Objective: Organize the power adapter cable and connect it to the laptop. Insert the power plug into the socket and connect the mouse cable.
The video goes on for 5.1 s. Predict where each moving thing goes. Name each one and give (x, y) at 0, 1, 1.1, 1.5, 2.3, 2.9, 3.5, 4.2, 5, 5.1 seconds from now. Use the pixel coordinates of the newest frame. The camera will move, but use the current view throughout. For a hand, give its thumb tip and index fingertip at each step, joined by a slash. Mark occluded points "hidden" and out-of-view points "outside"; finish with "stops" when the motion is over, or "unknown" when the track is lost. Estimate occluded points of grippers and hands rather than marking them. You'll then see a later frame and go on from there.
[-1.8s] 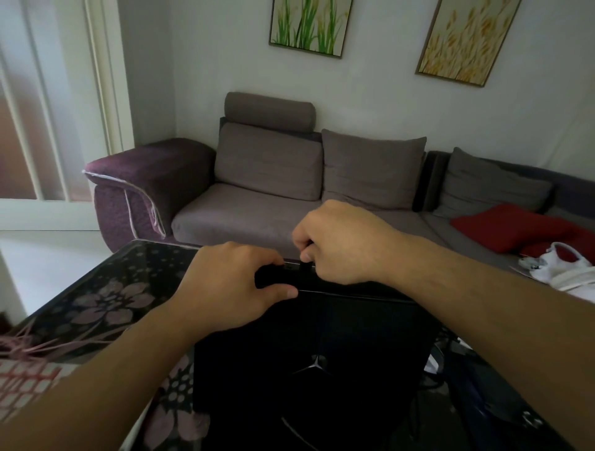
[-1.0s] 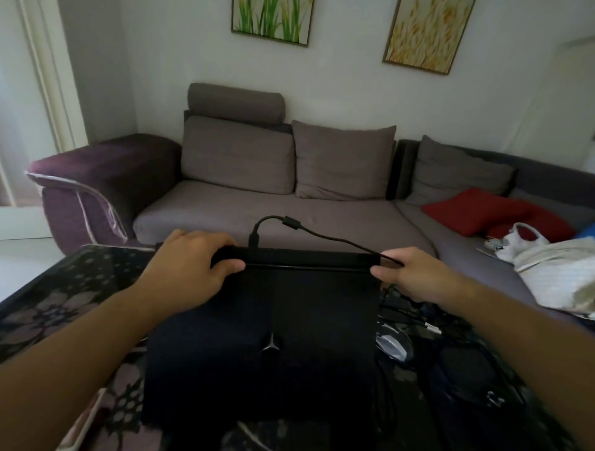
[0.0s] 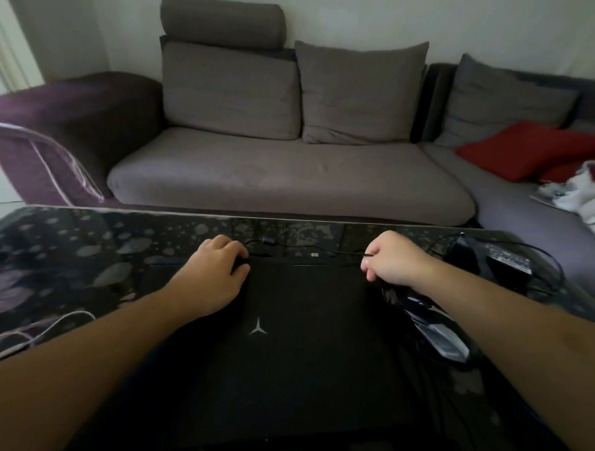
black laptop: (256, 339) (306, 382) stops
left hand: (250, 266)/(250, 253) outside/(426, 393) outside/(424, 381) (398, 339)/(424, 323) (539, 359)/(560, 308) outside outside outside outside outside
right hand: (371, 265)/(367, 276) (416, 377)/(399, 383) (423, 381)/(401, 384) outside/(588, 343) outside unknown

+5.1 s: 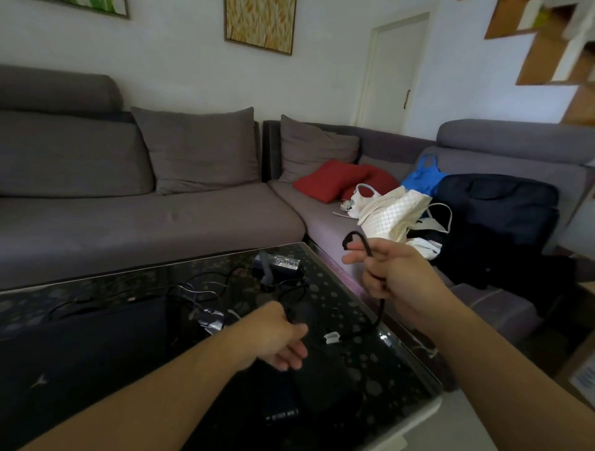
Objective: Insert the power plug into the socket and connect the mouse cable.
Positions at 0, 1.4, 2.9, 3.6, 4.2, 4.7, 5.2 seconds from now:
black power adapter brick: (279, 267) (276, 264) (302, 259) (295, 265) (299, 273) (291, 270) (289, 271)
black power cord with plug: (372, 325) (287, 318) (299, 301) (298, 301) (298, 302) (300, 310) (296, 309)
left hand: (302, 323)/(296, 338) (263, 275)/(267, 279) (265, 255)/(270, 257) (263, 259)/(259, 270) (267, 266)/(265, 278) (270, 286)/(265, 291) (278, 309)/(287, 309)
right hand: (366, 263)/(350, 250) (274, 276)/(288, 258) (307, 277)/(289, 245) (303, 276)/(283, 253) (308, 279)/(285, 257) (303, 277)/(285, 258) (313, 287)/(321, 285)

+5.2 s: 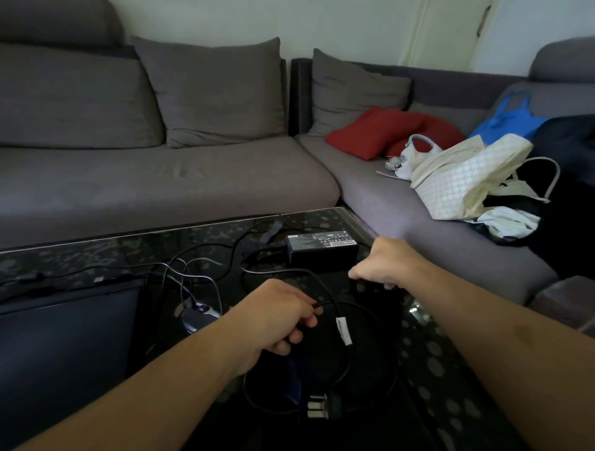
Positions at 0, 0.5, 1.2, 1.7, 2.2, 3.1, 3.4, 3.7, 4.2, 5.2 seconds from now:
black power cord with plug: (337, 312) (345, 310) (375, 269) (420, 363) (444, 328) outside outside hidden hidden outside
left hand: (307, 312)/(322, 313) (312, 306)/(328, 304) (381, 313)/(395, 278) (421, 236)/(544, 370) (336, 241)/(433, 283) outside outside unknown
right hand: (360, 275)/(372, 272) (379, 250)/(391, 242) (434, 291)/(395, 308) outside/(390, 340) outside outside outside unknown

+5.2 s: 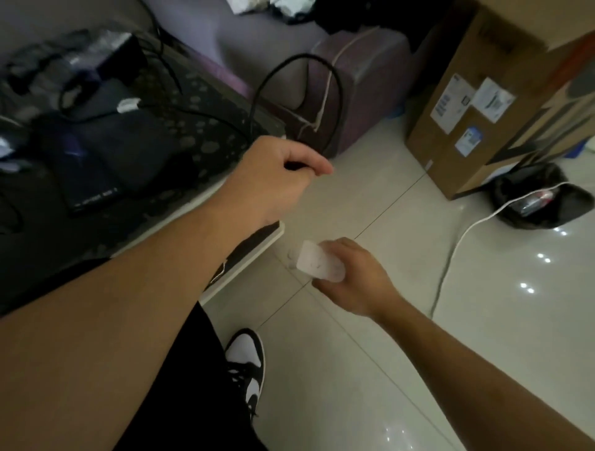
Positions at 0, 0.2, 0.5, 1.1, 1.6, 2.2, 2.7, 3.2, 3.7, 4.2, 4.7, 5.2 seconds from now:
black power cord with plug: (256, 102) (241, 42) (221, 24) (311, 77) (299, 41) (263, 66) (247, 80) (246, 96) (252, 119) (278, 75) (292, 24) (331, 65)
white power strip: (320, 262) (360, 195) (301, 97) (205, 40) (158, 11) (154, 18) (171, 56) (174, 67) (157, 56) (150, 63) (215, 84) (263, 128)
left hand: (317, 169)/(337, 166) (341, 82)/(341, 110) (337, 151)/(339, 117) (291, 81)/(285, 80) (187, 2)/(250, 58) (207, 27)/(250, 59) (228, 58)/(256, 74) (223, 63)/(251, 84) (270, 88)/(260, 73) (203, 61)/(213, 65) (244, 72)/(278, 84) (295, 110)/(312, 128)
right hand: (314, 282)/(316, 246) (339, 228)/(349, 175) (309, 167)/(328, 126) (308, 92)/(295, 86) (321, 45)/(297, 43) (267, 65)/(271, 95) (253, 80)/(248, 99) (253, 95)/(252, 125) (268, 100)/(255, 120) (313, 117)/(299, 119) (284, 52)/(275, 13) (314, 128)/(310, 67)

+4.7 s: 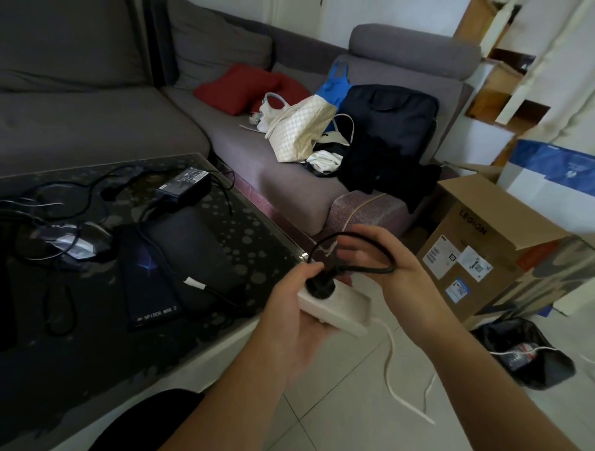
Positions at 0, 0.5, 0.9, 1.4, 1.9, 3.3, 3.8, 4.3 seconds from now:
black power cord with plug: (363, 242) (385, 268) (385, 291) (320, 280) (297, 306) (304, 308) (317, 269) (318, 290)
white power strip: (335, 302) (349, 322) (361, 312) (418, 247) (373, 259) (392, 271) (403, 274) (419, 280)
black and blue spider mouse pad: (177, 270) (177, 270) (177, 270) (177, 270) (171, 258) (200, 255) stops
left hand: (329, 268)/(343, 269) (356, 294)/(359, 299) (355, 283)/(370, 295) (265, 256)/(266, 264) (220, 271)/(218, 282) (314, 231)/(316, 237) (324, 190)/(330, 197) (323, 211)/(330, 210)
right hand: (353, 254)/(350, 230) (369, 310)/(364, 259) (353, 344)/(353, 279) (420, 298)/(426, 255) (369, 293)/(360, 227) (379, 308)/(383, 254) (389, 311)/(393, 260) (404, 312)/(416, 261)

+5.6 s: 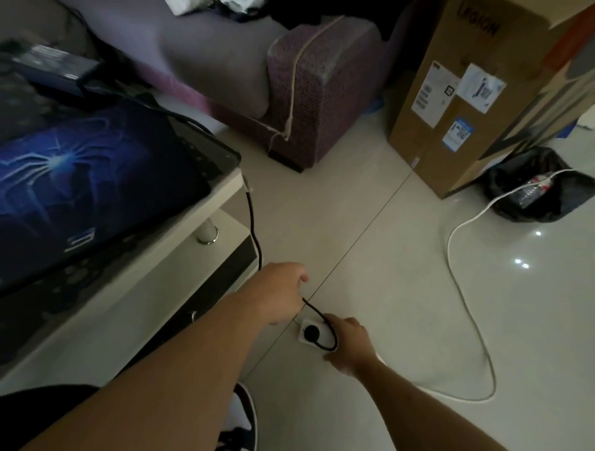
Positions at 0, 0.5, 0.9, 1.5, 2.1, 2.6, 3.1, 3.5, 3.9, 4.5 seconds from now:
black power cord with plug: (258, 251) (261, 271) (167, 117) stops
white power strip: (318, 335) (305, 369) hidden hidden hidden hidden hidden hidden hidden hidden
black and blue spider mouse pad: (79, 186) (79, 186) (91, 178) outside outside stops
left hand: (291, 292)/(307, 275) (216, 211)/(235, 208) outside outside outside outside unknown
right hand: (325, 360)/(322, 319) (300, 264)/(279, 239) (5, 283)/outside outside outside outside outside outside outside outside

